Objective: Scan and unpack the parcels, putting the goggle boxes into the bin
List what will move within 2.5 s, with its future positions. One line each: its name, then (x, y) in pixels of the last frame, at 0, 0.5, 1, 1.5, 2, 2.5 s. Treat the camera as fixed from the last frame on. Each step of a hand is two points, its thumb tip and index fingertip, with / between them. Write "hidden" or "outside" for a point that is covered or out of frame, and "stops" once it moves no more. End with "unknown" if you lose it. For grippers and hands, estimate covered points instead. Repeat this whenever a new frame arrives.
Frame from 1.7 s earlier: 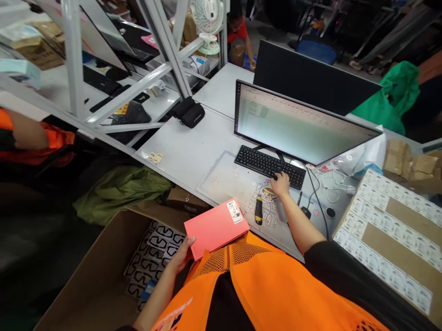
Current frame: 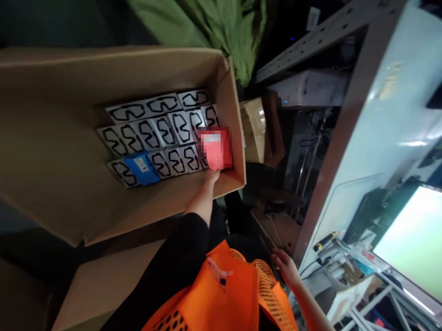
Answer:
open brown cardboard box: (262, 130) (264, 131) (257, 152) (257, 141) (285, 270) outside
left hand: (217, 162)/(218, 163) (213, 167)/(208, 169) (233, 177)/(218, 175) (201, 193)/(185, 191) (253, 257)/(241, 238) outside
right hand: (272, 255)/(269, 253) (252, 154)/(264, 144) (249, 173)/(256, 166) (240, 162)/(251, 156) (264, 279)/(264, 274) outside

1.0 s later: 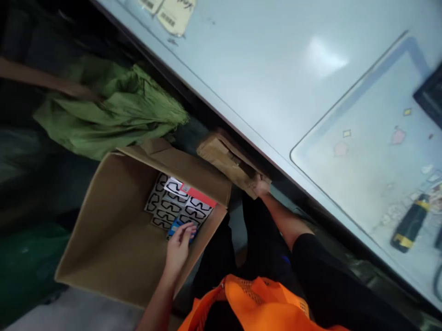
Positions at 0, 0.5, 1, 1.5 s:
open brown cardboard box: (231, 163) (231, 148) (341, 313) outside
left hand: (191, 227)/(193, 225) (187, 252)/(186, 251) (256, 319)/(246, 286) outside
right hand: (247, 184)/(252, 170) (238, 177)/(245, 161) outside/(334, 320) outside

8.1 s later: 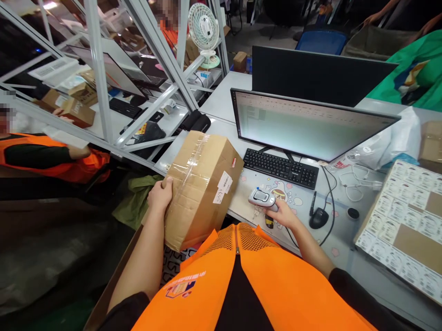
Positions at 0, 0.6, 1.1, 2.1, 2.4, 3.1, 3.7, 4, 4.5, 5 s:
grey barcode scanner: (264, 199) (267, 194) (288, 200) stops
taped cardboard parcel with white labels: (202, 188) (201, 190) (200, 191) (195, 194) (190, 198) (192, 194) (203, 181) (204, 182) (191, 190) (178, 184)
yellow and black utility knife: (269, 221) (269, 221) (269, 221) (269, 221) (269, 221) (264, 206) (248, 192) (246, 202) (242, 225) (216, 184)
left hand: (170, 178)/(167, 184) (169, 179)/(166, 184) (168, 180)/(165, 185) (162, 183)/(161, 190) (156, 183)/(157, 190) (188, 170)/(186, 168) (202, 159)/(200, 157) (204, 158)/(198, 159) (181, 166)/(177, 170) (159, 190)/(164, 202)
right hand: (265, 211)/(263, 208) (266, 203)/(266, 201) (283, 207)/(294, 202) (275, 182)/(279, 178) (291, 184)/(295, 180) (264, 214)/(272, 206) (256, 187)/(260, 194) (256, 195)/(260, 203) (248, 213)/(249, 215) (221, 166)/(224, 172)

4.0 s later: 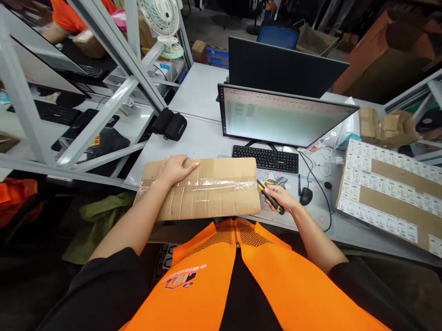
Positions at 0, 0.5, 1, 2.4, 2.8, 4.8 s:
taped cardboard parcel with white labels: (202, 188) (189, 200) (172, 198) (196, 196) (194, 200) (195, 201)
yellow and black utility knife: (271, 198) (266, 222) (236, 189) (275, 224) (207, 192) (266, 213)
left hand: (197, 163)/(188, 164) (173, 177)/(166, 182) (151, 210)/(160, 222) (182, 181)/(172, 169) (128, 216)/(119, 212) (164, 163)/(169, 156)
right hand: (264, 189)/(266, 195) (258, 207)/(256, 209) (222, 168)/(224, 173) (263, 203)/(266, 207) (207, 184)/(216, 178) (203, 235)/(199, 210)

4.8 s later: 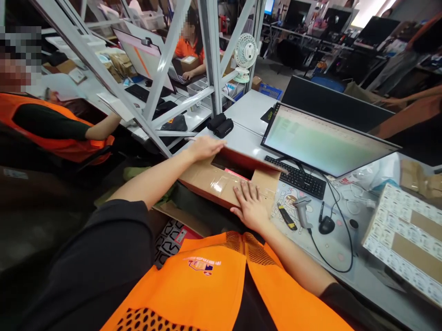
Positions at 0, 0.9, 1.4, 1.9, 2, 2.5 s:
taped cardboard parcel with white labels: (231, 179) (233, 175) (238, 181) (219, 183) (223, 182) (221, 185)
coral-red goggle box: (235, 174) (235, 174) (235, 174) (235, 174) (197, 181) (219, 189)
left hand: (222, 141)/(224, 139) (233, 129)/(225, 131) (234, 129)/(230, 126) (205, 199)/(206, 185) (203, 194)/(203, 190) (204, 188)/(201, 188)
right hand: (228, 209)/(231, 188) (248, 212)/(241, 205) (220, 179)/(220, 180) unknown

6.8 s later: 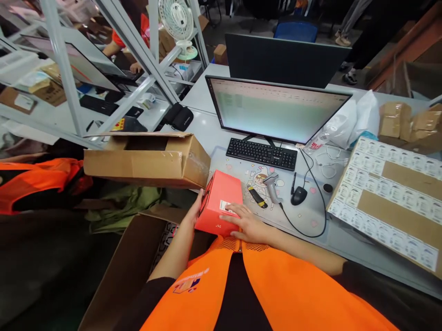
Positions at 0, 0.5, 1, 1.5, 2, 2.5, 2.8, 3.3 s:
grey barcode scanner: (272, 187) (272, 182) (272, 183) (262, 206) (275, 181) (273, 189) stops
coral-red goggle box: (220, 203) (220, 205) (223, 192) stops
left hand: (206, 186)/(220, 192) (212, 196)/(210, 190) (216, 187)/(207, 178) (217, 190)/(207, 179) (218, 193)/(208, 181) stops
right hand: (231, 232)/(219, 216) (267, 191)/(271, 183) (268, 192)/(273, 186) (274, 222)/(267, 218) (272, 188)/(279, 182) (276, 173)/(282, 169) (271, 165)/(273, 161) (265, 167)/(266, 166)

